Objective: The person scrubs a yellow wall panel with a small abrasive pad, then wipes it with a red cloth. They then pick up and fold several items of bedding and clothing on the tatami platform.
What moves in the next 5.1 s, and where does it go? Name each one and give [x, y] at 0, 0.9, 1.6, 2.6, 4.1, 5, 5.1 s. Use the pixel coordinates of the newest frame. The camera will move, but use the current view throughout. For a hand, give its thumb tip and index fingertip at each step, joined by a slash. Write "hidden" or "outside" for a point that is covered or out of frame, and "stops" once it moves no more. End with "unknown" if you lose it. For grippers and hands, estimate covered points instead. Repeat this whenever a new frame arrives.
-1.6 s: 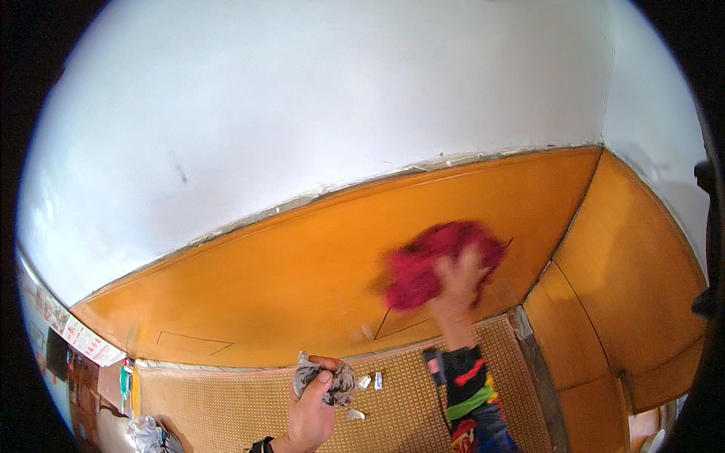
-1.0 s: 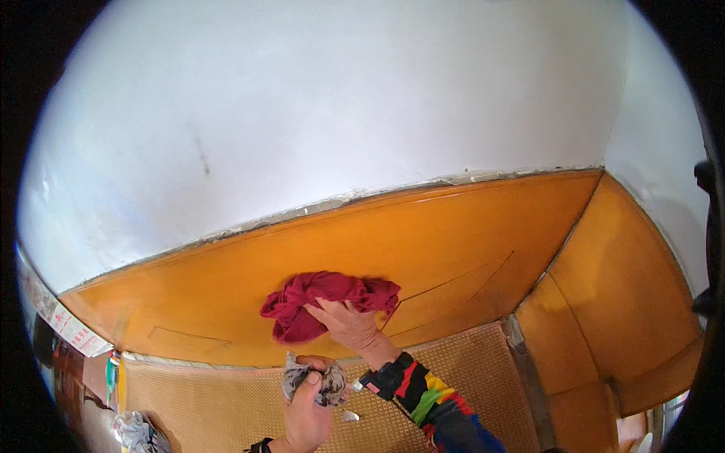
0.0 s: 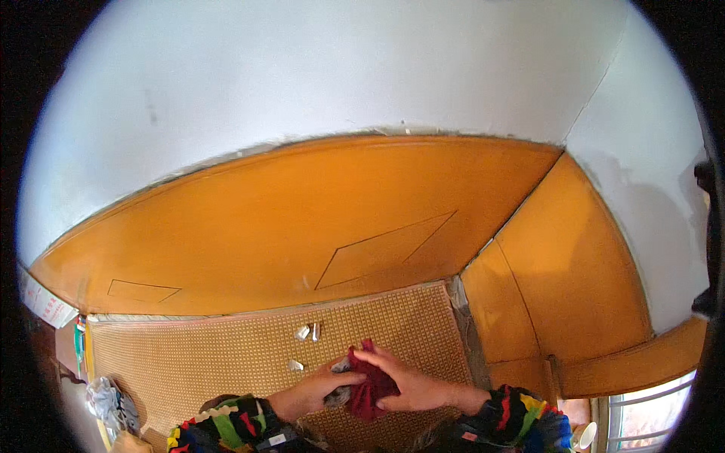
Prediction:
dark red cloth: [369, 383] [397, 408] outside outside outside hidden outside
crumpled gray abrasive pad: [339, 383] [375, 452] outside outside hidden hidden hidden
left hand: [363, 375]/[368, 362] [387, 438]/[381, 429] outside outside outside unknown
right hand: [375, 394]/[356, 352] [387, 431]/[404, 397] outside outside unknown

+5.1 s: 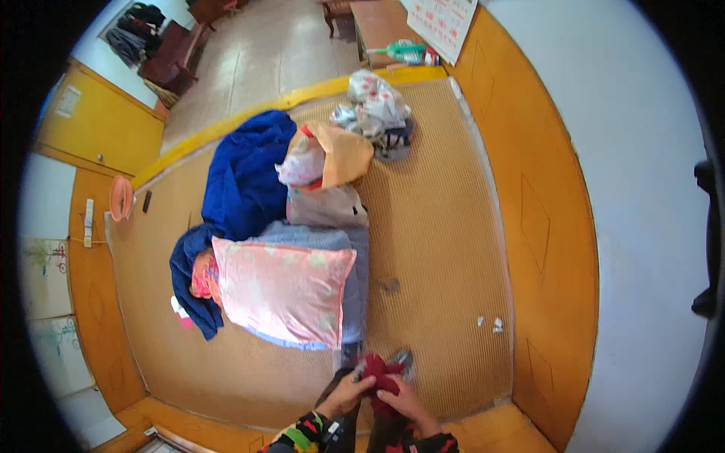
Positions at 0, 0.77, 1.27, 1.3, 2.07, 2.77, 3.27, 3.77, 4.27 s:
dark red cloth: [379, 376] [392, 307] [396, 296] [397, 296] [507, 355] [485, 335] [496, 284] [487, 368] [459, 205]
crumpled gray abrasive pad: [359, 373] [354, 369] [370, 295] [371, 293] [367, 260] [374, 269] [372, 268] [376, 273] [378, 270]
white paper scrap: [480, 320] [480, 320] [480, 320] [480, 320] [480, 320] [480, 320] [438, 245] [428, 235] [428, 235]
left hand: [371, 378]/[374, 370] [355, 358]/[364, 358] [374, 290]/[376, 287] [376, 287]/[378, 284] [368, 271]/[370, 266] [378, 272]/[380, 268] stops
right hand: [377, 395]/[381, 376] [393, 317]/[390, 306] [403, 297]/[394, 293] [405, 298]/[395, 293] [495, 379]/[508, 375] [474, 326]/[477, 324] [496, 305]/[507, 302] [489, 360]/[497, 366] [463, 208]/[472, 196]

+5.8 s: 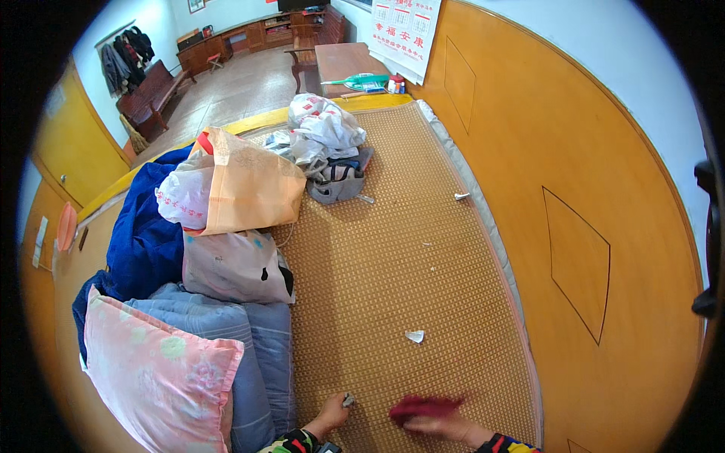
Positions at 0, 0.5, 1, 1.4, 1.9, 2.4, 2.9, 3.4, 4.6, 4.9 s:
dark red cloth: [424, 409] [476, 193] [438, 327] [281, 265] [59, 342] [121, 394] hidden hidden [401, 430] [380, 443]
crumpled gray abrasive pad: [348, 401] [350, 401] [357, 395] [327, 381] [75, 384] hidden hidden hidden hidden hidden
pale pink pillow: [159, 379] [159, 379] [159, 379] [159, 379] [159, 379] [159, 379] [176, 395] [284, 402] hidden hidden
folded light blue quilt: [244, 345] [244, 345] [244, 345] [244, 345] [244, 345] [244, 345] outside outside outside outside
white paper scrap: [416, 336] [403, 194] [398, 180] stops
left hand: [350, 407]/[349, 404] [349, 408]/[350, 402] [356, 401]/[359, 396] [328, 383]/[346, 357] [49, 350]/[58, 333] [126, 406]/[128, 398] [147, 398]/[154, 389] [215, 375]/[223, 362] [409, 442]/[412, 425] outside
right hand: [410, 419]/[401, 406] [462, 205]/[461, 186] [446, 327]/[450, 311] [327, 271]/[324, 212] [102, 351]/[78, 288] [317, 434]/[339, 417] [287, 440]/[312, 411] [392, 432]/[395, 422] outside outside

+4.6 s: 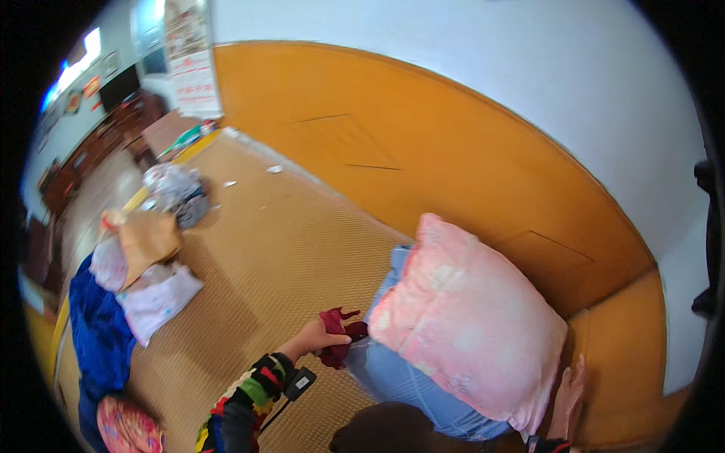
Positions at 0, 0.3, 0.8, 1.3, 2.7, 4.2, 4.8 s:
dark red cloth: [338, 337] [339, 367] [378, 343] [183, 365] outside [427, 305] [260, 311]
pale pink pillow: [473, 323] [467, 316] [439, 275] stops
folded light blue quilt: [408, 379] [388, 349] [396, 331] stops
red floral pillow: [128, 426] [128, 426] [128, 426] [128, 426] [180, 441] [525, 306] [478, 296]
left hand: [350, 340]/[345, 331] [363, 372]/[359, 375] [406, 341]/[395, 355] [195, 363]/[201, 358] outside [443, 301]/[443, 293] [264, 306]/[271, 301]
right hand: [563, 371]/[572, 360] [453, 391]/[480, 362] [484, 360]/[496, 331] [391, 308]/[389, 284] [204, 378]/[192, 366] [563, 343]/[595, 318] [490, 292]/[493, 260]

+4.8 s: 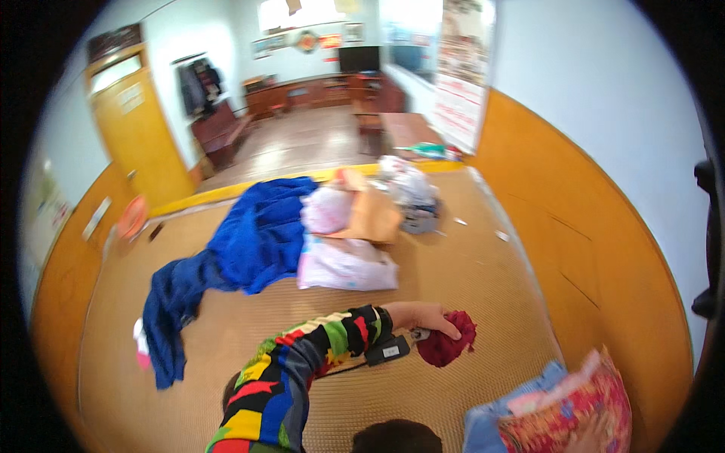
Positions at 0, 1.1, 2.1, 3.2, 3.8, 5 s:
dark red cloth: [447, 339] [219, 368] stops
crumpled gray abrasive pad: [420, 333] hidden [168, 334] [319, 315] [513, 374] hidden
red floral pillow: [572, 417] hidden hidden [574, 451] stops
navy quilted jacket: [172, 302] [172, 302] [215, 324] [441, 321] [644, 407] [444, 327]
left hand: [453, 338]/[454, 335] [165, 330]/[153, 322] [174, 337]/[174, 329] [334, 325]/[349, 309] [515, 396]/[548, 358] [363, 353]/[356, 337]
right hand: [573, 424]/[591, 405] [203, 279]/[191, 256] [241, 325]/[252, 299] [514, 312]/[525, 293] unknown

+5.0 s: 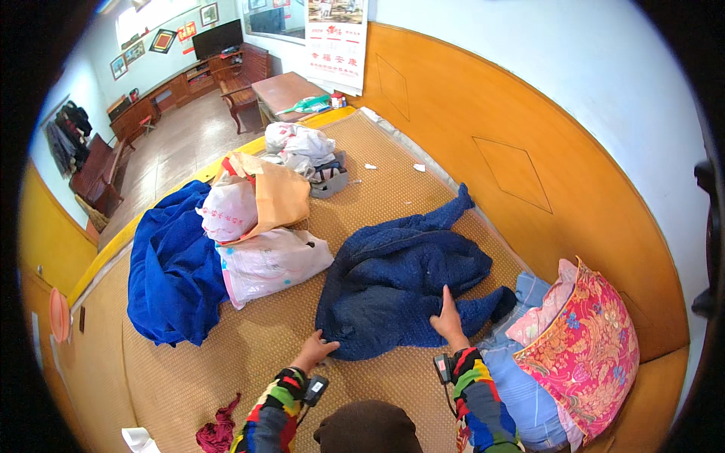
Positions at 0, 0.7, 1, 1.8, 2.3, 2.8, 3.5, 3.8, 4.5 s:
crumpled gray abrasive pad: hidden hidden [351, 331] [211, 203] [238, 313] [262, 370] hidden hidden hidden
navy quilted jacket: [402, 283] [412, 336] [414, 327] [436, 184] [370, 317] [377, 313] [374, 299] [375, 302] [392, 312]
left hand: [335, 346]/[319, 332] [306, 366]/[303, 367] [352, 310]/[354, 322] [221, 159]/[212, 156] [300, 371]/[285, 370] [258, 348]/[260, 350] [251, 346]/[241, 334] [306, 355]/[317, 339] [301, 390]/[322, 368]
right hand: [432, 319]/[443, 291] outside [452, 409]/[451, 404] [652, 229]/[656, 220] [521, 312]/[534, 297] [401, 393]/[400, 384] [365, 295]/[365, 267] [389, 288]/[392, 272] [412, 407]/[404, 386]

